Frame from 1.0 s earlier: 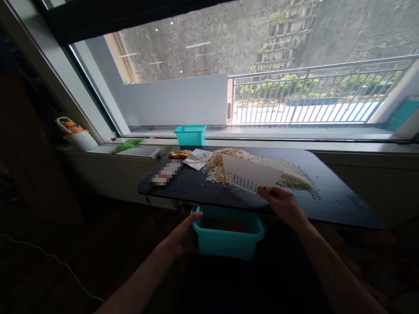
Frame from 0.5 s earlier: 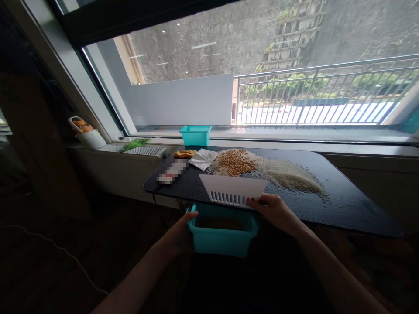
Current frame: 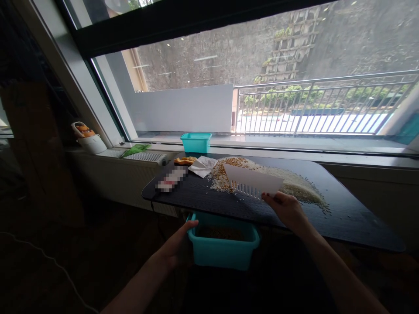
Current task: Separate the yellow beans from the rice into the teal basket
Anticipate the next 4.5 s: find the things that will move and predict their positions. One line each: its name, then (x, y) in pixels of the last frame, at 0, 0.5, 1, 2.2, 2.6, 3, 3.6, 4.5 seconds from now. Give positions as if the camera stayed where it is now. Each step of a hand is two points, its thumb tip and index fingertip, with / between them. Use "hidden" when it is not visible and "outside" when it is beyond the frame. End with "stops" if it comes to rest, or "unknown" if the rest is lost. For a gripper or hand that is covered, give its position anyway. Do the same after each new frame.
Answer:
teal plastic basket: (223, 242) (225, 243) (228, 244) (230, 245) (229, 245) (230, 245) (232, 246) (237, 247)
white slotted plastic scraper: (251, 182) (250, 184) (252, 186) (268, 191) (253, 191) (272, 185) (278, 176) (270, 174)
left hand: (198, 220)/(207, 228) (200, 220)/(210, 229) (203, 221)/(213, 230) (204, 221)/(214, 229) (204, 221)/(213, 229) (206, 222)/(215, 228) (207, 222)/(215, 228) (210, 222)/(219, 231)
right hand: (262, 196)/(262, 200) (261, 197)/(261, 201) (263, 200)/(264, 205) (271, 208)/(271, 211) (257, 205)/(258, 209) (276, 197)/(278, 205) (283, 191)/(285, 198) (278, 188)/(279, 196)

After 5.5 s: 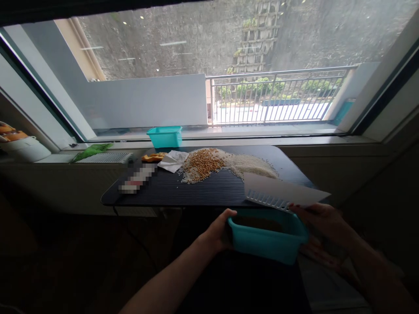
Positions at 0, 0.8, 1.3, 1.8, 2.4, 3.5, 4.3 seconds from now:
teal plastic basket: (268, 235) (203, 231) (206, 233) (207, 233) (199, 231) (207, 234) (200, 231)
white slotted plastic scraper: (280, 193) (226, 164) (227, 169) (224, 169) (201, 176) (221, 168) (205, 169)
left hand: (234, 210)/(244, 220) (175, 217)/(187, 220) (177, 218)/(189, 220) (178, 217)/(190, 219) (172, 217)/(184, 219) (178, 217)/(189, 222) (172, 216)/(184, 218)
right hand: (291, 206)/(291, 208) (234, 174)/(235, 177) (236, 179)/(237, 182) (234, 178)/(235, 181) (214, 182)/(215, 186) (232, 177)/(232, 180) (216, 175)/(219, 179)

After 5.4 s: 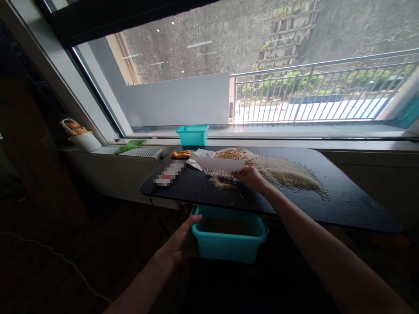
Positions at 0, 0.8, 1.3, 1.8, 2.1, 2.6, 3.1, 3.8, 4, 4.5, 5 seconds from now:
teal plastic basket: (230, 234) (237, 234) (243, 237) (244, 238) (234, 236) (221, 232) (218, 233) stops
white slotted plastic scraper: (220, 167) (237, 175) (267, 172) (285, 203) (266, 196) (242, 188) (247, 180) (247, 183) (243, 185) (232, 191) (231, 177)
left hand: (202, 215)/(212, 219) (209, 214)/(218, 219) (214, 216)/(223, 221) (215, 220)/(223, 221) (206, 224)/(214, 223) (195, 223)/(202, 222) (193, 224)/(200, 222) stops
right hand: (232, 174)/(233, 176) (250, 183)/(251, 188) (281, 188)/(277, 193) (298, 223)/(295, 225) (275, 213)/(271, 215) (256, 201)/(255, 207) (259, 194)/(257, 199) (257, 196)/(256, 203) (255, 198)/(254, 205) (245, 202)/(244, 208) (243, 189)/(244, 196)

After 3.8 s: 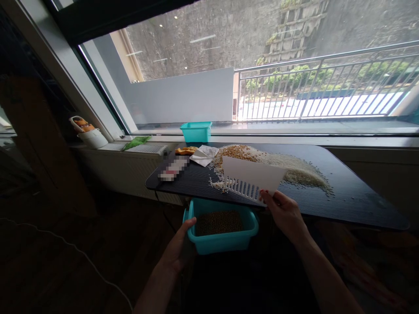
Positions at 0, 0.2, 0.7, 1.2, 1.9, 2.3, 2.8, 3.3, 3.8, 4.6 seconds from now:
teal plastic basket: (222, 227) (222, 227) (222, 226) (220, 227) (219, 226) (219, 226) (231, 231) (234, 233) (234, 232) (230, 231)
white slotted plastic scraper: (251, 179) (247, 181) (236, 186) (235, 173) (233, 178) (234, 181) (264, 171) (260, 174) (257, 176) (250, 185)
left hand: (197, 218)/(205, 217) (197, 218)/(205, 217) (197, 218)/(204, 217) (195, 218)/(202, 216) (195, 218)/(203, 216) (195, 217)/(202, 217) (202, 220)/(210, 219) stops
right hand: (261, 192)/(260, 198) (259, 194)/(258, 201) (249, 197)/(248, 204) (246, 185)/(247, 192) (245, 188)/(246, 197) (247, 192)/(247, 200) (272, 185)/(271, 191) (271, 187)/(269, 193) (270, 189)/(268, 195) (265, 199)/(263, 205)

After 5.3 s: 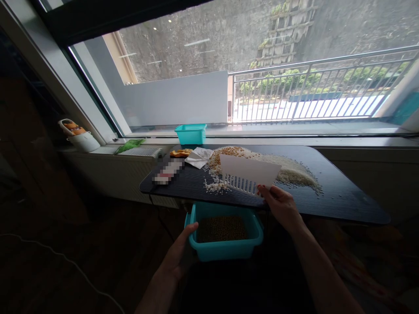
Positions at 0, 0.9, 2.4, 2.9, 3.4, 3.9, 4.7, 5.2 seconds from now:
white slotted plastic scraper: (248, 174) (244, 178) (234, 185) (234, 188) (248, 177) (241, 175) (242, 183) (241, 186)
right hand: (259, 186)/(258, 193) (257, 189)/(256, 196) (248, 195)/(249, 203) (246, 201)/(244, 206) (257, 193)/(254, 196) (251, 189)/(251, 196) (252, 196)/(251, 202) (250, 200)/(248, 202)

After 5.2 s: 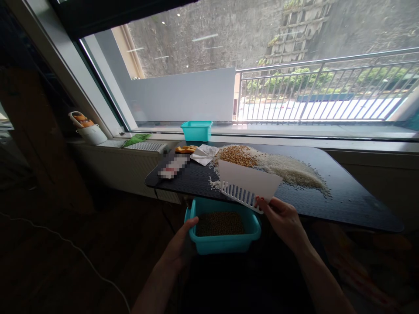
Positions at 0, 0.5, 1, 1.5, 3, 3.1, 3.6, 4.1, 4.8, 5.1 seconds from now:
teal plastic basket: (225, 227) (221, 225) (225, 229) (234, 232) (235, 232) (235, 233) (234, 230) (234, 230) (238, 231) (239, 231)
white slotted plastic scraper: (247, 185) (222, 183) (262, 180) (292, 169) (270, 160) (264, 163) (245, 163) (242, 166) (243, 173) (242, 175)
left hand: (199, 217)/(206, 218) (197, 217)/(204, 215) (203, 217)/(209, 217) (210, 217)/(216, 217) (212, 215)/(217, 216) (211, 215)/(217, 216) (209, 215)/(216, 218) (208, 214)/(215, 216) (211, 214)/(217, 215) (212, 215)/(220, 216)
right hand: (256, 199)/(254, 202) (229, 197)/(231, 199) (265, 194)/(266, 200) (289, 185)/(290, 190) (280, 176)/(280, 183) (275, 177)/(275, 182) (259, 172)/(260, 177) (257, 173)/(257, 178) (259, 179)/(262, 187) (258, 181)/(261, 189)

